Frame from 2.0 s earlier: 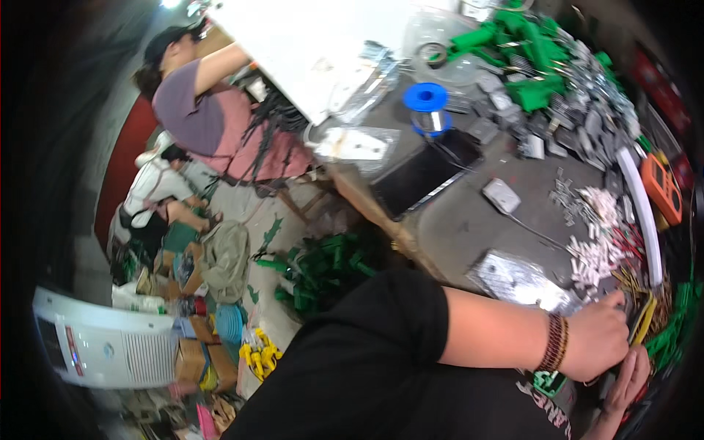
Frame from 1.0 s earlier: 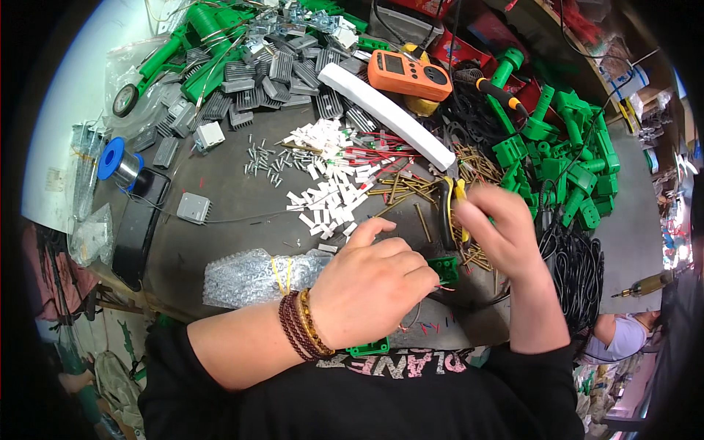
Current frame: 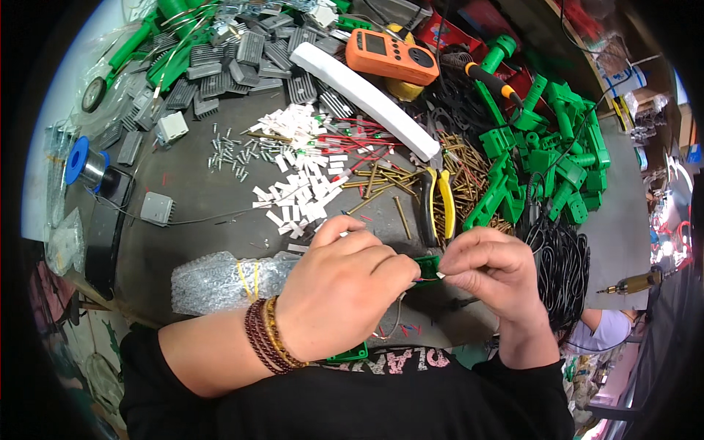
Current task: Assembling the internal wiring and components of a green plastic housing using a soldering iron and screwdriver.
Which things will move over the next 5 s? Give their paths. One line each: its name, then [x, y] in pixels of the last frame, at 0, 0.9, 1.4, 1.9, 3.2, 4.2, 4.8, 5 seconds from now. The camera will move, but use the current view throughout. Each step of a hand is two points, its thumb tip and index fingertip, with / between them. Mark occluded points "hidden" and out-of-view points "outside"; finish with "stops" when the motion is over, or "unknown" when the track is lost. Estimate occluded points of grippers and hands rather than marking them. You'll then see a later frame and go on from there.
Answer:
green plastic housing with bubble-wrapped blade: [350, 295] [349, 296] [346, 292] [309, 289] stops
black and yellow soldering iron: [477, 73] [477, 73] [477, 73] [477, 73] [461, 212] [463, 213] [482, 244] [486, 233]
strand of solder wire: [204, 219] [204, 219] [204, 219] [204, 219] [184, 252] [191, 252] [195, 260] [194, 254]
small white insulating sleeve: [441, 274] [395, 287] [357, 280] [318, 272] hidden hidden hidden hidden
left hand: [397, 286]/[407, 277] [384, 290]/[405, 255] [388, 294]/[399, 269] [269, 315]/[275, 225] [289, 266]/[292, 265] [297, 267]/[298, 266] [303, 297]/[307, 303] [313, 272]/[316, 278]
right hand: [444, 281]/[442, 270] [411, 295]/[407, 285] [451, 271]/[459, 266] [444, 298]/[452, 283] [531, 180]/[503, 174] [536, 185]/[507, 171] [556, 199]/[526, 185] [562, 202]/[535, 182]

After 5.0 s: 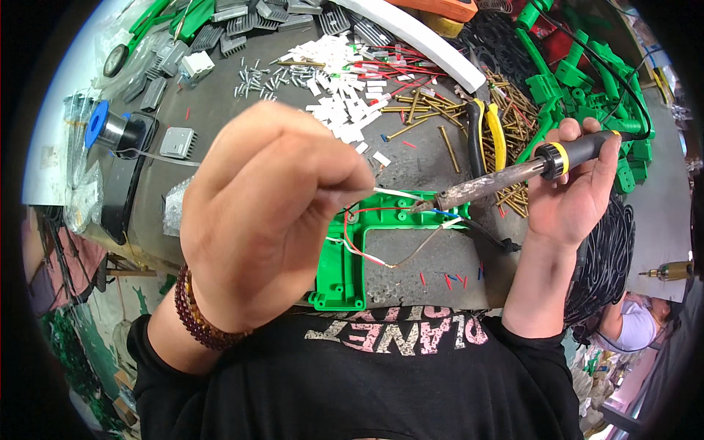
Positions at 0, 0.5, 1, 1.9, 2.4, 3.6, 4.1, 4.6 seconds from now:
black and yellow soldering iron: [544, 163] [553, 154] [552, 153] [528, 198] [524, 201] [514, 9] stops
strand of solder wire: [204, 165] [231, 141] [236, 139] [218, 200] [220, 200] [183, 174] stops
left hand: [342, 182]/[345, 182] [371, 160]/[371, 159] [374, 161]/[378, 159] [327, 264]/[346, 269] [329, 264]/[347, 269] [369, 215]/[371, 198] [371, 216]/[370, 202] [374, 214]/[377, 203]
right hand: [618, 145]/[590, 119] [623, 152]/[596, 125] [625, 148]/[600, 120] [622, 155]/[586, 129] [622, 160]/[580, 125] [446, 100]/[449, 99] [373, 112]/[375, 104] [417, 190]/[413, 167]

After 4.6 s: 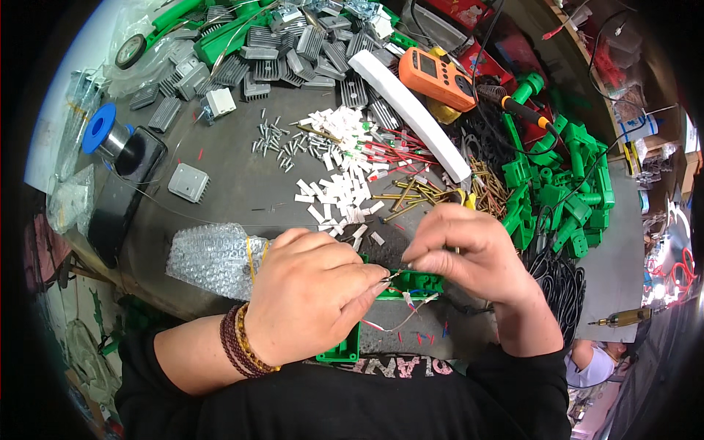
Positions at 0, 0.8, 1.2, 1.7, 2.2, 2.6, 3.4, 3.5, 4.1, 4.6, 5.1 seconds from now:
black power cord: [469, 310] [469, 310] [469, 310] [469, 310] [469, 310] [474, 313] [485, 296] [484, 295] [479, 288] [462, 285] [462, 285]
small white insulating sleeve: [408, 264] [413, 269] [393, 277] [379, 273] [360, 261] [362, 270] stops
left hand: [373, 288]/[378, 280] [372, 287]/[372, 275] [374, 286]/[372, 276] [353, 284]/[367, 226] [357, 280]/[355, 258] [345, 327]/[355, 319] [350, 321]/[353, 315] [350, 320]/[353, 314] [346, 323]/[348, 315] [330, 300]/[347, 277] [289, 304]/[318, 282]
right hand: [411, 274]/[410, 255] [423, 277]/[421, 264] [408, 283]/[405, 272] [396, 281]/[392, 271] [436, 265]/[444, 250] [428, 323]/[438, 306] [393, 320]/[400, 305] [394, 317]/[400, 304] [411, 303]/[407, 288] [392, 364]/[387, 345] [341, 322]/[345, 312]

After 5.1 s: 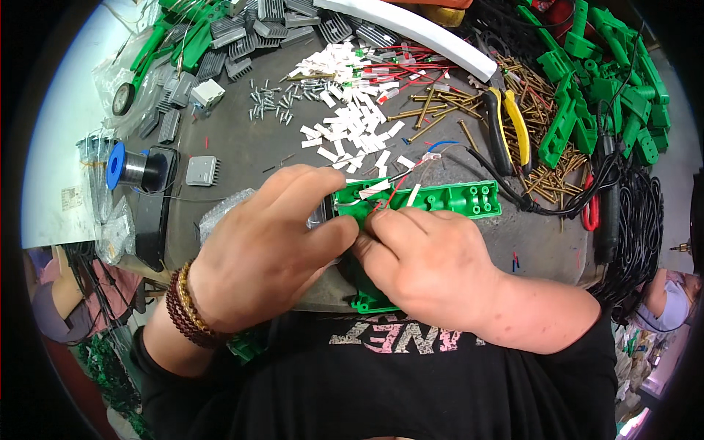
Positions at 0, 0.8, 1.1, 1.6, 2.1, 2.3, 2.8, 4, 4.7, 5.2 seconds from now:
green plastic housing with bubble-wrapped blade: [368, 220] [368, 229] [366, 222] [363, 226] [363, 223] [360, 220] [356, 219] [353, 221] [366, 219] [368, 236]
gray finned heat sink: [202, 170] [202, 170] [202, 170] [185, 174] [292, 297] [334, 293] [331, 293] [335, 295] [337, 310] [340, 326]
left hand: [317, 257]/[336, 226] [200, 116]/[214, 82] [197, 122]/[203, 93] [190, 190]/[184, 150] [274, 287]/[296, 276] [319, 307]/[342, 279] [337, 321]/[323, 275] [340, 315]/[338, 273] [444, 257]/[442, 178] [272, 297]/[288, 293]
right hand: [379, 267]/[382, 255] [413, 302]/[387, 291] [417, 290]/[395, 275] [399, 333]/[386, 314] [398, 325]/[384, 308] [395, 316]/[377, 305] [397, 312]/[389, 306] [394, 315]/[398, 309] [399, 312]/[379, 302] [420, 311]/[399, 248]

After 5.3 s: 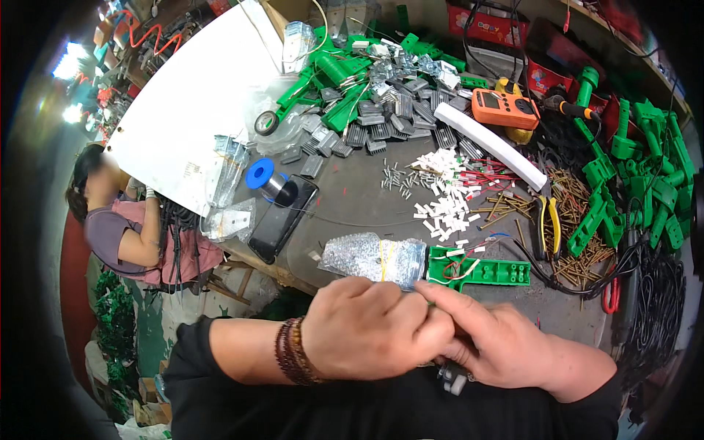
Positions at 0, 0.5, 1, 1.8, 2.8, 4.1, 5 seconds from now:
silver and white thermostat switch: [452, 377] [535, 320] [582, 273] [570, 262] hidden hidden [467, 298]
left hand: [405, 324]/[416, 320] [392, 321]/[400, 314] [393, 284]/[396, 244] [402, 299]/[388, 265] [401, 297]/[387, 264] [416, 283]/[428, 270] [426, 332]/[418, 312]
right hand: [438, 348]/[426, 285] [469, 335]/[454, 320] [537, 315]/[516, 289] [526, 305]/[502, 281] [463, 319]/[447, 279] [472, 339]/[469, 318] [476, 323]/[471, 291]

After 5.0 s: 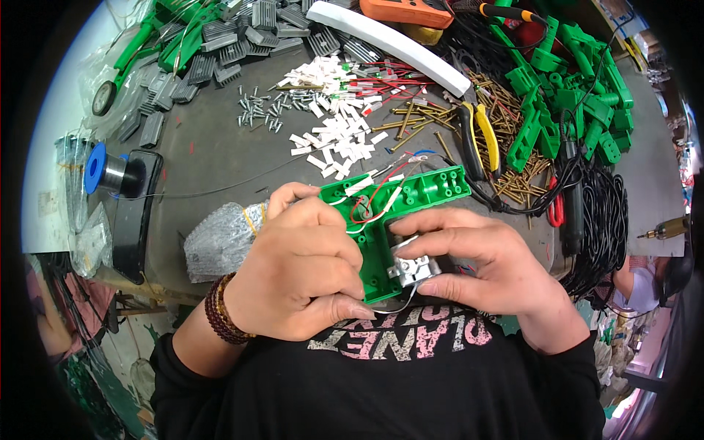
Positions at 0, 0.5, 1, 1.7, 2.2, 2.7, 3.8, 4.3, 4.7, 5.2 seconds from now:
green plastic housing with bubble-wrapped blade: [363, 222] [355, 221] [357, 214] [350, 215] stops
black and yellow soldering iron: [488, 9] [488, 9] [488, 9] [488, 9] [587, 76] [452, 154] [457, 157] [454, 158] [456, 159] [473, 159]
strand of solder wire: [225, 188] [225, 188] [225, 188] [197, 198] [171, 257] [183, 238] [254, 299] stops
silver and white thermostat switch: [414, 265] [368, 267] [374, 258] [368, 257] stops
left hand: [366, 320]/[344, 298] [366, 318]/[338, 292] [369, 311]/[350, 283] [334, 122]/[317, 117] [289, 237]/[283, 227] [307, 255]/[306, 242] [309, 211]/[310, 187] [363, 230]/[355, 231] [348, 240]/[344, 229] [330, 236]/[338, 226]
right hand: [426, 286]/[409, 248] [381, 290]/[385, 276] [384, 282]/[393, 269] [552, 51]/[549, 32] [636, 86]/[613, 68] [525, 90]/[481, 86] [538, 97]/[492, 82] [533, 99]/[486, 84] [535, 102]/[488, 86] [549, 104]/[501, 85]

